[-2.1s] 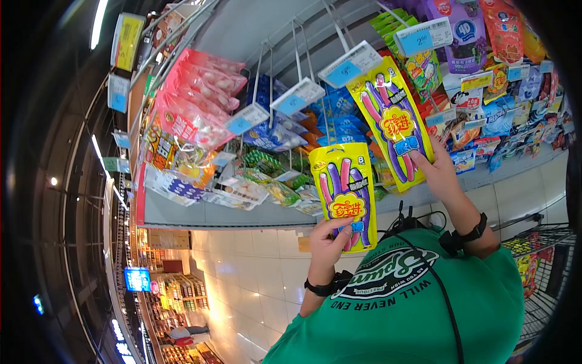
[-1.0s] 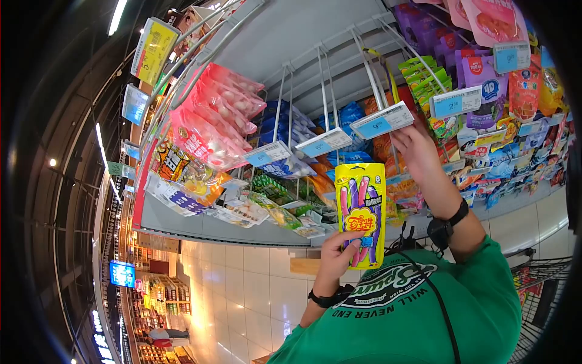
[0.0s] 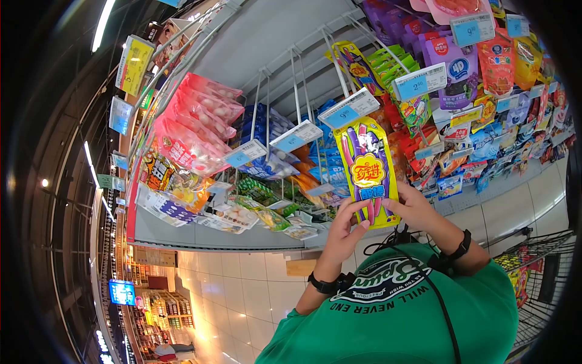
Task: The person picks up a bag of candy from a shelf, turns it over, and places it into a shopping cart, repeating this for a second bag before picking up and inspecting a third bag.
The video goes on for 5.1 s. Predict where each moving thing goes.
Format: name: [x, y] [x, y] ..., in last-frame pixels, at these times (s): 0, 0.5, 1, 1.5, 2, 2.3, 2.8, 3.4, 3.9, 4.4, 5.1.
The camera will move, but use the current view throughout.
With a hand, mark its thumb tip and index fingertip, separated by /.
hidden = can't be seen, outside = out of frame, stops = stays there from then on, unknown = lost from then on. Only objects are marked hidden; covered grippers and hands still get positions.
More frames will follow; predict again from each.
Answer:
yellow Chupa Chups candy bag: [367, 171] [376, 169] [379, 178] [378, 167] [369, 125] [359, 90] [354, 85] [357, 73] [345, 73] [344, 66] [326, 59]
left hand: [369, 223]/[368, 203] [374, 218]/[373, 193] [374, 220]/[378, 210] [374, 209]/[377, 197] [365, 147]/[358, 128] [357, 120]/[351, 111] [358, 84]/[356, 81] [351, 68]/[355, 73] [329, 61]/[331, 67] [331, 56]/[323, 57] [330, 47]/[342, 50]
right hand: [384, 205]/[379, 194] [389, 199]/[384, 186] [396, 214]/[391, 199] [395, 200]/[389, 187] [398, 156]/[395, 137] [407, 186]/[405, 166] [422, 202]/[418, 196] [429, 201]/[427, 196] [423, 197]/[420, 193] [424, 203]/[421, 199] [420, 201]/[417, 196]

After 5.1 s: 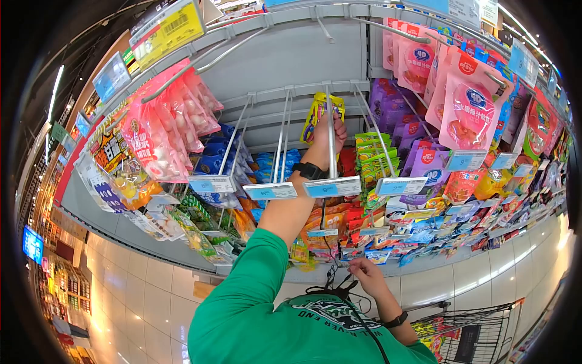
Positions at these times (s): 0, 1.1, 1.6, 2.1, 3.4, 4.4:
yellow Chupa Chups candy bag: [318, 116] [324, 126] [322, 126] [319, 128] [326, 125] [326, 131]
left hand: [328, 107]/[337, 115] [328, 133]/[308, 124] [323, 131]/[315, 129] [316, 129]/[307, 122] [320, 127]/[318, 128] [326, 158]/[319, 154]
right hand: [352, 269]/[350, 264] [351, 265]/[348, 259] [362, 267]/[359, 262] [360, 265]/[357, 261] [329, 247]/[329, 224] [382, 272]/[383, 262]

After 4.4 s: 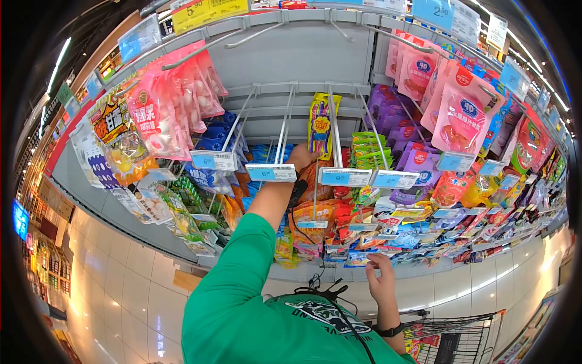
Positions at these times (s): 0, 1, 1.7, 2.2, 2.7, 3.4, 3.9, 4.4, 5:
left hand: [320, 155]/[314, 151] [244, 282]/[244, 274] [303, 278]/[307, 267] [288, 257]/[285, 249] [334, 277]/[338, 268] [226, 320]/[226, 323] [200, 349]/[201, 347] [235, 362]/[237, 357] outside
right hand: [368, 267]/[370, 258] [341, 320]/[343, 315] [326, 355]/[329, 349] [364, 314]/[365, 308] [357, 302]/[357, 296] [313, 346]/[317, 341] outside outside/[367, 362] [350, 362]/[353, 356]

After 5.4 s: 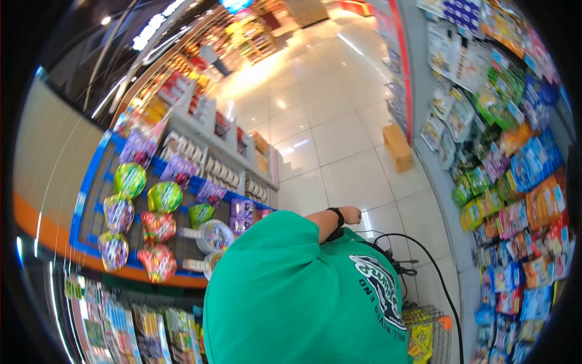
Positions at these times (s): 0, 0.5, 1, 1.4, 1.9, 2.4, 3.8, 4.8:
yellow Chupa Chups candy bag: hidden hidden [400, 324] [401, 325] [397, 327] [399, 328] [446, 200] [508, 212]
left hand: [357, 223]/[357, 219] [357, 200]/[356, 200] [392, 222]/[394, 219] [391, 237]/[391, 233] [402, 252]/[403, 248] [394, 248]/[395, 244] [408, 195]/[416, 191] [465, 193]/[466, 196]
right hand: [401, 329]/[405, 330] [394, 334]/[391, 336] [394, 321]/[392, 325] [395, 323]/[393, 326] [397, 334]/[395, 340] [401, 336]/[399, 339] [426, 182]/[436, 178] [486, 205]/[486, 205]

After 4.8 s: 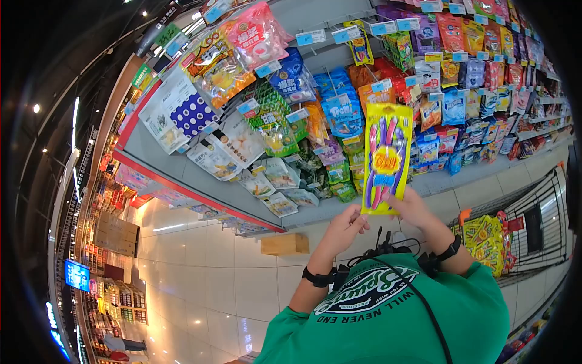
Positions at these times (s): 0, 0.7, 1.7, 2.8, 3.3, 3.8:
yellow Chupa Chups candy bag: [387, 159] [386, 85] [367, 45] [358, 46] stops
left hand: [365, 217]/[367, 214] [339, 201]/[339, 202] [348, 197]/[347, 195] [352, 187]/[350, 185] [348, 208]/[348, 206] [319, 296]/[319, 290]
right hand: [384, 196]/[382, 193] [397, 91]/[394, 94] [381, 52]/[376, 51] [368, 52]/[362, 56] [417, 75]/[410, 75] [483, 241]/[480, 238]

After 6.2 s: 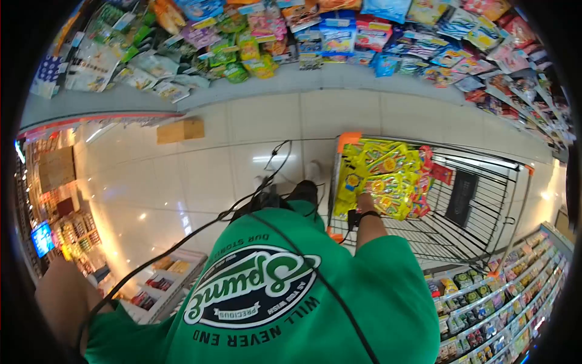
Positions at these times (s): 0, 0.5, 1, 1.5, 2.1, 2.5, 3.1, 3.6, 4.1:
yellow Chupa Chups candy bag: hidden hidden hidden [323, 118] [86, 158] [81, 141] [124, 46] outside outside

